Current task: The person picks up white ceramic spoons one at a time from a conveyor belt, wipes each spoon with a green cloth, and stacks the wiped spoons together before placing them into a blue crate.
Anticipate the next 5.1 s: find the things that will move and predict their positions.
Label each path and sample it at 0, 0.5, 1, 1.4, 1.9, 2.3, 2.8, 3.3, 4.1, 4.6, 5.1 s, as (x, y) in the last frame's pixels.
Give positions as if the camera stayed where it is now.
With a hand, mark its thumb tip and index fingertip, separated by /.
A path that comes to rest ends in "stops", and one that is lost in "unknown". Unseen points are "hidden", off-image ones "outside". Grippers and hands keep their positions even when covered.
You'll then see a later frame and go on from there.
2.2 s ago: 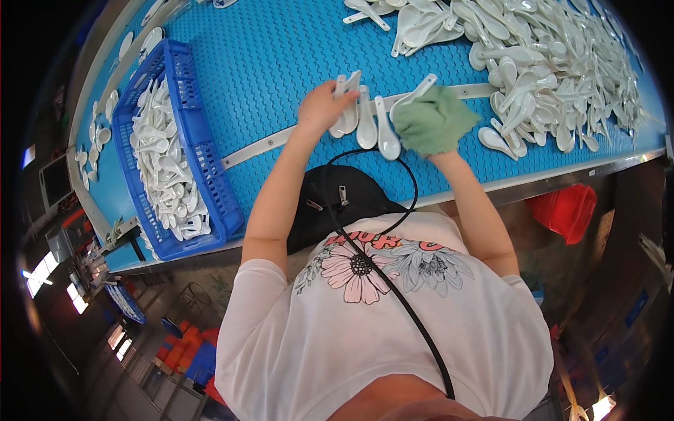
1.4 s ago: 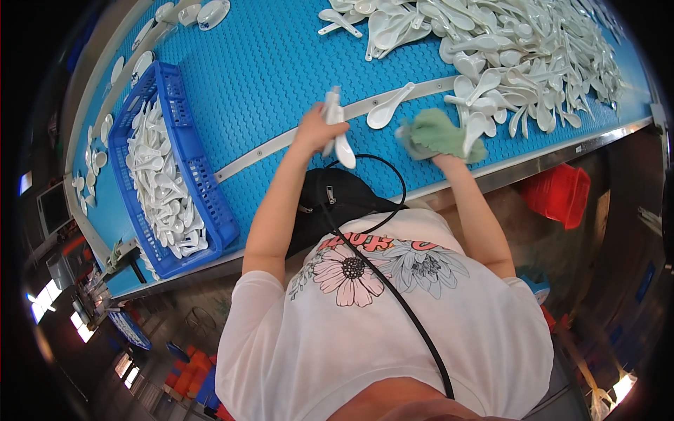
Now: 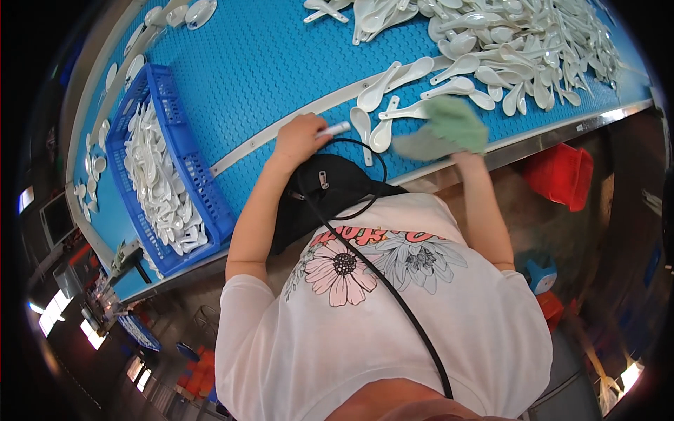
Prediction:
green cloth: (447, 128) (466, 100) (466, 125) (418, 148) (517, 125) (491, 132) (476, 128) (511, 138) (442, 135) (449, 147) (435, 125)
white ceramic spoon: (332, 131) (330, 98) (361, 71) (328, 86) (333, 120) (181, 155) hidden hidden hidden hidden hidden
white ceramic spoon: (377, 88) (377, 88) (377, 88) (345, 86) (348, 120) (189, 117) hidden hidden hidden hidden hidden
white ceramic spoon: (362, 132) (362, 132) (362, 132) (362, 132) (357, 141) (191, 169) hidden hidden hidden hidden hidden
white ceramic spoon: (384, 126) (384, 126) (384, 126) (384, 126) (384, 126) (384, 126) (384, 126) (371, 138) (364, 123) (272, 117) hidden
white ceramic spoon: (406, 111) (413, 114) (413, 114) (373, 140) (394, 136) (394, 136) (394, 136) (375, 122) (377, 106) (283, 133) hidden
white ceramic spoon: hidden hidden hidden (440, 115) (440, 115) (440, 115) (440, 115) (440, 115) (431, 110) (424, 107) (394, 112)
left hand: (328, 138)/(323, 131) (327, 81)/(339, 88) (380, 85)/(367, 78) (350, 88)/(342, 79) (345, 134)/(334, 123) (176, 137)/(171, 137) (314, 107)/(295, 87) (360, 136)/(358, 123) (365, 119)/(367, 111) (266, 129)/(270, 125) (174, 133)/(160, 137)
right hand: (438, 126)/(441, 105) (450, 100)/(454, 93) (443, 115)/(445, 103) (400, 153)/(393, 141) (492, 120)/(494, 105) (488, 124)/(488, 118) (462, 128)/(465, 118) (495, 130)/(500, 124) (424, 138)/(420, 125) (430, 145)/(424, 140) (405, 124)/(414, 123)

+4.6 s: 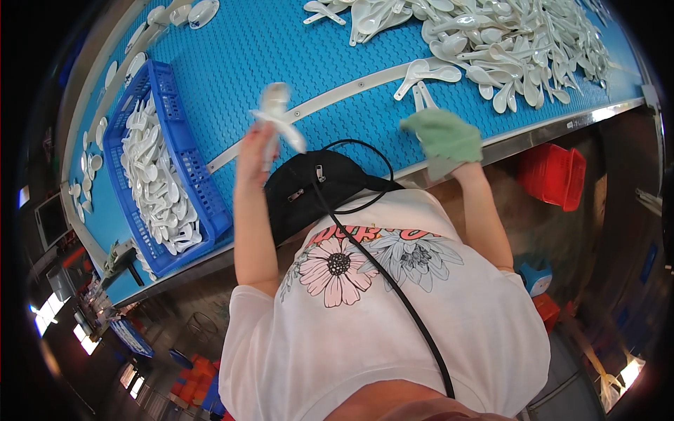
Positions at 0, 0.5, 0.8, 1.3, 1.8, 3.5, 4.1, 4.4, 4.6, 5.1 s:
green cloth: (444, 139) (429, 122) (446, 106) (408, 118) (475, 117) (448, 142) (448, 142) (448, 142) (442, 136) (377, 179)
white ceramic spoon: (412, 78) (412, 78) (412, 78) (352, 126) (362, 119) stops
white ceramic spoon: (440, 74) (440, 74) (440, 74) (418, 76) (421, 82) stops
white ceramic spoon: (419, 101) (390, 110) (372, 136) stops
white ceramic spoon: hidden hidden hidden hidden (367, 58) (363, 178) (330, 163) (342, 167) (332, 150) hidden
left hand: (266, 124)/(270, 121) (174, 129)/(159, 133) (327, 65)/(317, 52) (383, 43)/(377, 29) (345, 73)/(343, 69) (334, 200)/(340, 198) (308, 193)/(307, 188) (318, 190)/(323, 187) (307, 180)/(311, 174) (348, 187)/(363, 187)
right hand: (426, 139)/(420, 134) (401, 123)/(409, 122) (422, 102)/(426, 87) (394, 126)/(389, 113) (460, 137)/(456, 114) (528, 206)/(531, 198) (514, 191)/(521, 184) (483, 138)/(491, 134) (454, 120)/(462, 100) (389, 154)/(385, 128)

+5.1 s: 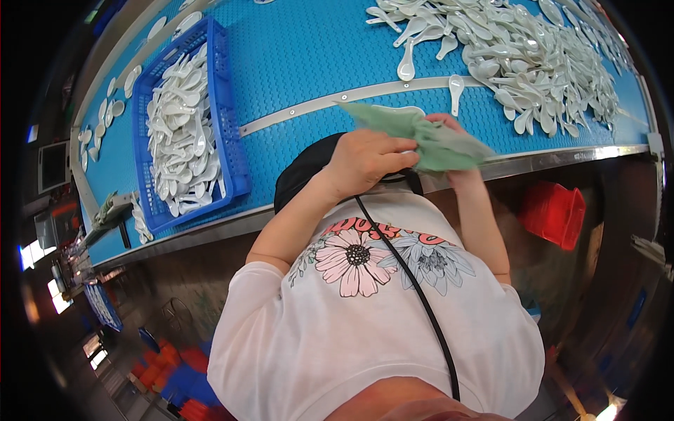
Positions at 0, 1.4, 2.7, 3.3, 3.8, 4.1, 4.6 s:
green cloth: (432, 140) (471, 107) stops
white ceramic spoon: (402, 111) (423, 94) (353, 100) hidden hidden hidden hidden
white ceramic spoon: (456, 93) (434, 124) (367, 131) hidden hidden hidden hidden
white ceramic spoon: (410, 129) (410, 129) (359, 110) hidden hidden hidden hidden
white ceramic spoon: (406, 146) (406, 146) (362, 114) hidden hidden hidden hidden
white ceramic spoon: hidden (365, 159) (350, 110) hidden hidden hidden hidden
white ceramic spoon: (406, 61) (406, 61) (406, 61) (363, 83) (335, 118) (334, 116) (339, 118)
white ceramic spoon: hidden hidden hidden hidden hidden (394, 95) (402, 109)
white ceramic spoon: hidden hidden hidden hidden hidden (351, 62) (355, 86)
white ceramic spoon: hidden hidden hidden hidden hidden (370, 81) (379, 98)
left hand: (393, 156)/(409, 156) (371, 166)/(364, 163) (339, 91)/(362, 94) (330, 99)/(343, 101) (331, 106)/(336, 105) (328, 101)/(335, 100) (331, 98)/(338, 97)
right hand: (430, 138)/(430, 115) (424, 117)/(428, 106) (372, 122)/(381, 101) (373, 99)/(370, 84) (379, 30)/(386, 15) (381, 84)/(379, 67) (402, 96)/(408, 89)

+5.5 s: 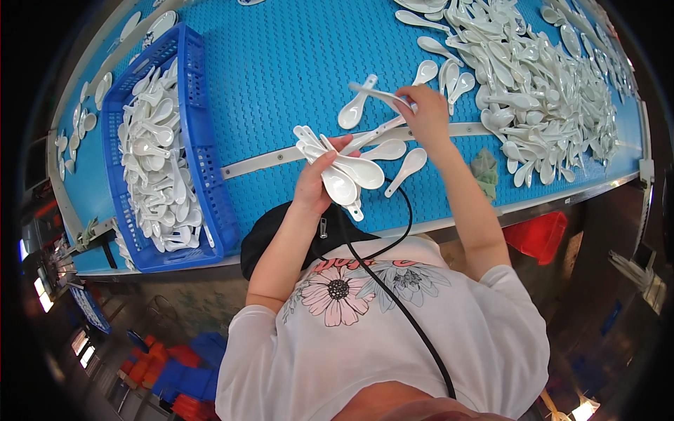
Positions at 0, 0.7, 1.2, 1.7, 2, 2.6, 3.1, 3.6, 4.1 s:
stack of white spoons: (336, 172) (199, 143) (129, 154) hidden hidden hidden hidden hidden hidden
white ceramic spoon: (356, 104) (356, 104) (356, 104) (356, 104) (356, 104) (349, 106) (304, 150) hidden hidden
white ceramic spoon: (408, 171) (408, 171) (408, 171) (406, 187) (433, 167) (341, 102) (289, 161) hidden hidden
white ceramic spoon: (369, 138) (369, 138) (369, 138) (369, 138) (348, 146) (288, 167) (289, 182) hidden hidden
white ceramic spoon: (381, 97) (410, 110) stops
white ceramic spoon: hidden (431, 69) (415, 112) (413, 184) (438, 190) (351, 101) (314, 146) hidden hidden
left hand: (333, 152)/(339, 140) (169, 151)/(188, 127) (102, 165)/(114, 156) (313, 123)/(294, 92) (338, 153)/(335, 121) (296, 167)/(295, 151) (316, 149)/(322, 141) (166, 146)/(132, 151) (169, 106)/(143, 99)
right hand: (395, 108)/(396, 98) (419, 80)/(436, 70) (422, 134)/(426, 117) (422, 185)/(420, 173) (429, 179)/(433, 164) (359, 111)/(359, 97) (330, 182)/(332, 137) (413, 175)/(419, 158) (462, 188)/(472, 178)

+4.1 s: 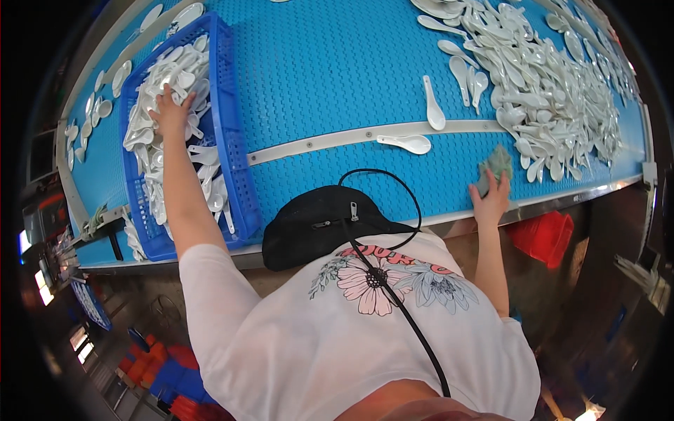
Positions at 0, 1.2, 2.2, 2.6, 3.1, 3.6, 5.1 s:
green cloth: (495, 171) (443, 123) (437, 165) (469, 168) (456, 164) stops
white ceramic spoon: (408, 143) (377, 153) (385, 141) (231, 143) hidden hidden hidden
white ceramic spoon: (434, 105) (426, 91) (400, 134) (239, 113) hidden hidden hidden
left hand: (193, 95)/(167, 86) (389, 125)/(387, 134) (407, 121)/(395, 128) (211, 102)/(219, 107) (262, 195)/(254, 187) (325, 243)/(318, 210) (347, 153)/(340, 144)
right hand: (480, 184)/(489, 174) (424, 129)/(431, 109) (410, 179)/(410, 158) (461, 161)/(467, 153) (444, 159)/(456, 145) stops

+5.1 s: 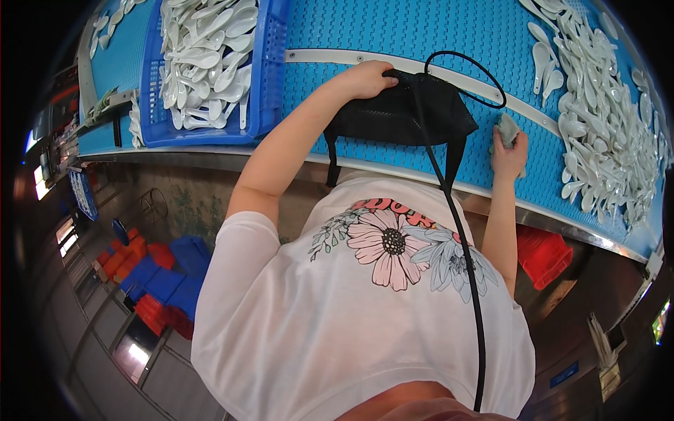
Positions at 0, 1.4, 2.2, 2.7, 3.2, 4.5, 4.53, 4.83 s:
green cloth: (508, 137) (506, 151) (506, 151) (506, 151) (506, 151) (512, 126) (522, 124) (532, 71)
left hand: (396, 82)/(390, 72) (357, 162)/(358, 122) (356, 168)/(362, 123) (347, 157)/(344, 123) (332, 159)/(319, 135) (448, 78)/(460, 53) (455, 71)/(466, 48) (521, 34)/(530, 20)
right hand: (496, 129)/(510, 127) (463, 194)/(468, 193) (458, 198)/(467, 177) (470, 182)/(481, 170) (481, 201)/(494, 203) (513, 133)/(518, 123) (522, 126)/(528, 117) (528, 77)/(533, 68)

